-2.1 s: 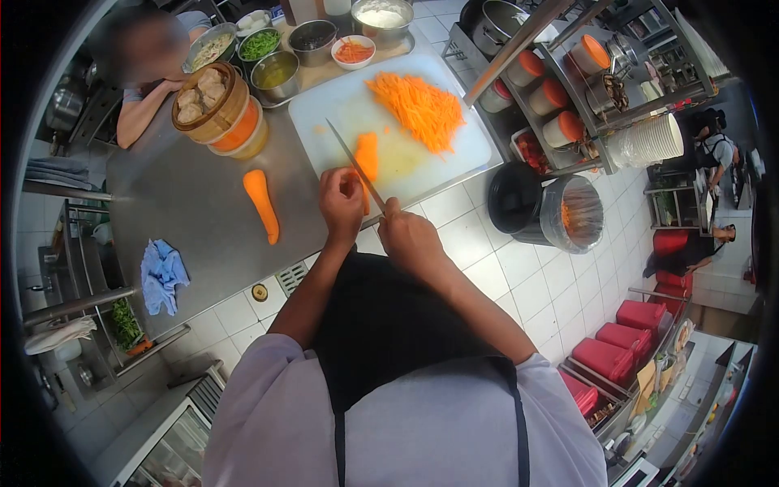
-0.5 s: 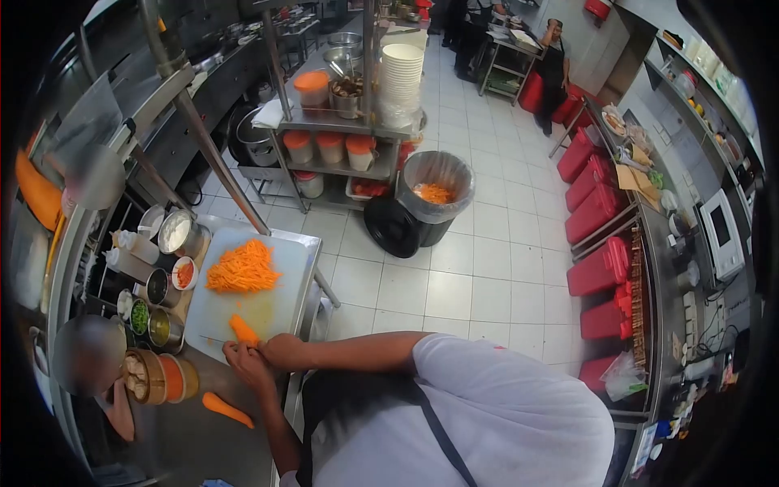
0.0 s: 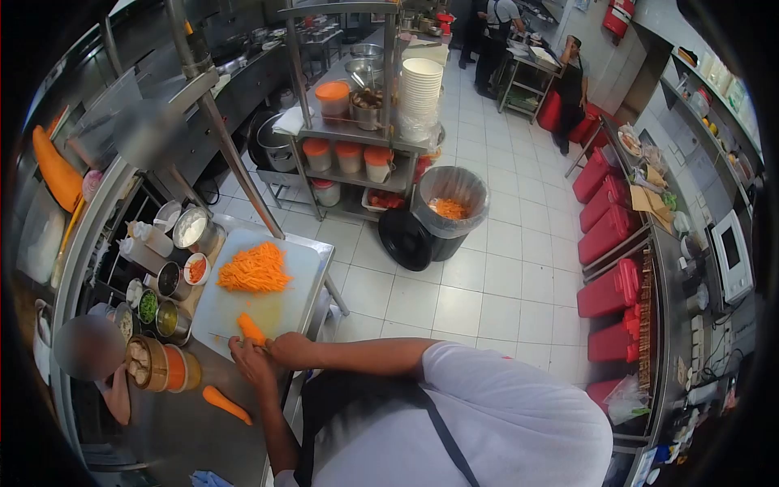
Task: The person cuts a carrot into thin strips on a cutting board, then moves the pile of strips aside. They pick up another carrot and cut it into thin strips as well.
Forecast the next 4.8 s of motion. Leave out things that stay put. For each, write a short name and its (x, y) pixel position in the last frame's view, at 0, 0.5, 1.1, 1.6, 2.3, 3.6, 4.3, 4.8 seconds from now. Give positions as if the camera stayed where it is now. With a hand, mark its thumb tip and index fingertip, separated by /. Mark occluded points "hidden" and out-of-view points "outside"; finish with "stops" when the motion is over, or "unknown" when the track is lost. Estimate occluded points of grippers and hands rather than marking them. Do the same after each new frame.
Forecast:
kitchen knife: (241, 341) (249, 340) (252, 323) (259, 315) (262, 329) (243, 326) (242, 325) (235, 323)
left hand: (253, 348)/(250, 342) (259, 354)/(233, 345) (233, 343)/(218, 338) (261, 325)/(238, 315) (261, 336)/(239, 323) (246, 344)/(245, 337) stops
right hand: (279, 358)/(276, 348) (275, 355)/(278, 345) (275, 340)/(279, 331) (290, 333)/(294, 323) (293, 343)/(296, 336) (274, 340)/(274, 335) (269, 338)/(269, 332) (263, 337)/(263, 329)

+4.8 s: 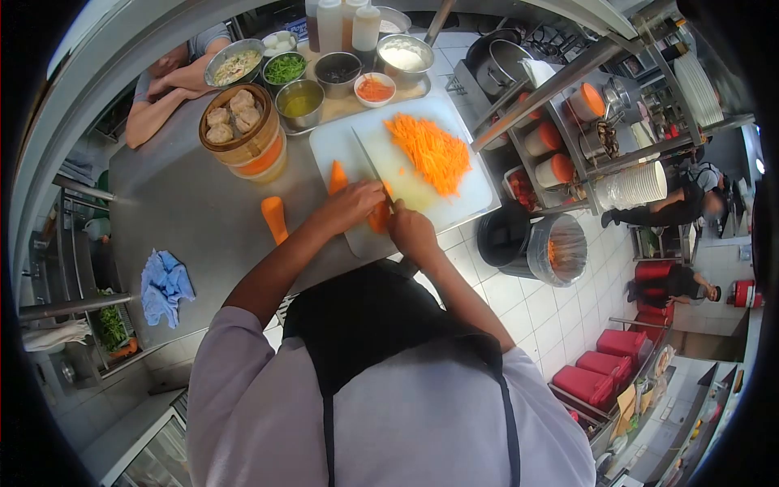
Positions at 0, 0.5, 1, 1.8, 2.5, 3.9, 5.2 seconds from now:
kitchen knife: (380, 179) (385, 189) (379, 182) (383, 191) (374, 184) (373, 187) (374, 199)
left hand: (371, 212)/(379, 203) (373, 211)/(380, 203) (371, 211)/(377, 204) (373, 209)/(376, 206) (373, 211)/(376, 205) (371, 211)/(374, 207) (366, 222)/(370, 218)
right hand: (393, 218)/(400, 211) (400, 230)/(405, 224) (393, 221)/(400, 214) (394, 227)/(402, 222) (388, 220)/(397, 217) (388, 224)/(395, 223) (388, 241)/(395, 238)

